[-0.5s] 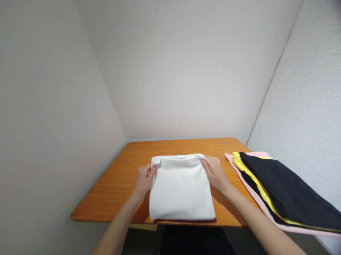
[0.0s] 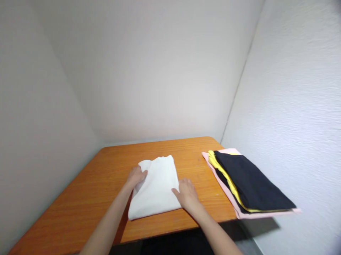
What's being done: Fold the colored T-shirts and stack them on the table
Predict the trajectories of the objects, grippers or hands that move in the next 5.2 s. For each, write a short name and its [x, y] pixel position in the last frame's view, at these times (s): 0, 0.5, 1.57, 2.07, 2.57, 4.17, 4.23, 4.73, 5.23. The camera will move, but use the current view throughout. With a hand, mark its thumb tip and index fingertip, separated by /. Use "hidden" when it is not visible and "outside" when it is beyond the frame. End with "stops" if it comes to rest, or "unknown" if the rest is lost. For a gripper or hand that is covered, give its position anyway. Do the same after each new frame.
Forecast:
white T-shirt: [156, 188] [225, 162] [262, 186] [197, 164] [133, 142] [88, 158] stops
black T-shirt with heart print: [226, 184] hidden hidden hidden hidden [125, 129] [139, 139] [176, 177] [176, 177]
pink T-shirt: [224, 188] [224, 188] [224, 188] [191, 176] [160, 165] [110, 155] [110, 155] [125, 148] [121, 148]
plain black T-shirt: [253, 181] [253, 181] [253, 181] [206, 148] [165, 120] [88, 146] stops
right hand: [175, 190]/[180, 187] [257, 157]/[261, 158] unknown

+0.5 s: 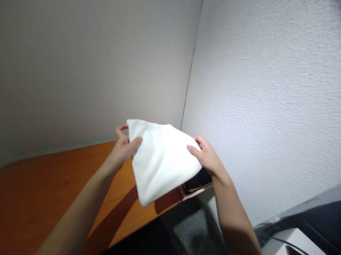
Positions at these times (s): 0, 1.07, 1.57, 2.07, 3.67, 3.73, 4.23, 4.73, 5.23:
white T-shirt: [161, 157] [196, 169] [138, 163] [29, 152] outside stops
black T-shirt with heart print: hidden hidden hidden hidden [35, 132] [64, 144] [124, 180] [124, 180] [145, 189]
pink T-shirt: [192, 194] [192, 194] [130, 189] [67, 183] outside outside [26, 162] [10, 164] outside
plain black T-shirt: [198, 181] [198, 181] [137, 151] [69, 118] outside stops
left hand: [142, 138]/[128, 129] [204, 190]/[178, 172] unknown

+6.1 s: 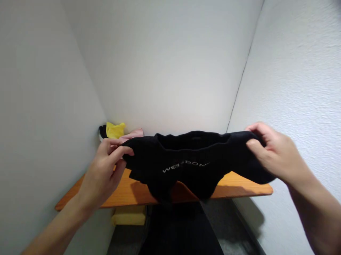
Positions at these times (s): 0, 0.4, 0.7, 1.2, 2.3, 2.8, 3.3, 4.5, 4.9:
black T-shirt with heart print: [186, 164] [182, 169] [173, 176] [176, 173] [175, 171] [157, 165] [153, 174] [162, 165] [164, 172]
left hand: [122, 157]/[131, 154] [117, 140]/[124, 141] [152, 150]/[154, 147] [159, 154]/[159, 148] [210, 195]/[207, 192] [156, 179]/[157, 178] [139, 191]/[140, 192] [150, 142]/[149, 147] [164, 160]/[165, 154]
right hand: [247, 140]/[243, 139] [234, 130]/[230, 130] [191, 143]/[192, 142] [186, 151]/[186, 145] [207, 148]/[211, 150] unknown

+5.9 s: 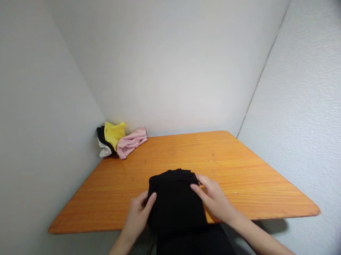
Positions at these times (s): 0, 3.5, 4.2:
black T-shirt with heart print: [176, 200] [266, 183] [266, 183]
pink T-shirt: [131, 142] [159, 200] [158, 222]
right hand: [194, 187]/[195, 190] [173, 187]/[175, 195] [180, 204]/[171, 204]

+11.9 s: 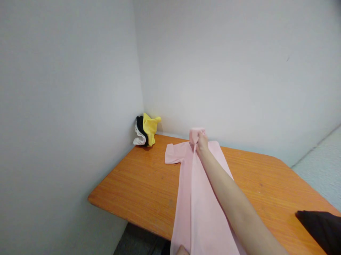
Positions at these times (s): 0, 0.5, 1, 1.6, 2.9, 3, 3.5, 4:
pink T-shirt: [202, 198] [206, 201] [211, 198] [207, 186] [214, 188] [214, 188] [211, 189] [211, 189]
right hand: [196, 129]/[195, 129] [190, 148]/[190, 145] [199, 157]/[203, 150] [206, 159]/[211, 151] [185, 160]/[190, 150] [185, 161]/[190, 152] [201, 169]/[197, 166] [203, 155]/[203, 148]

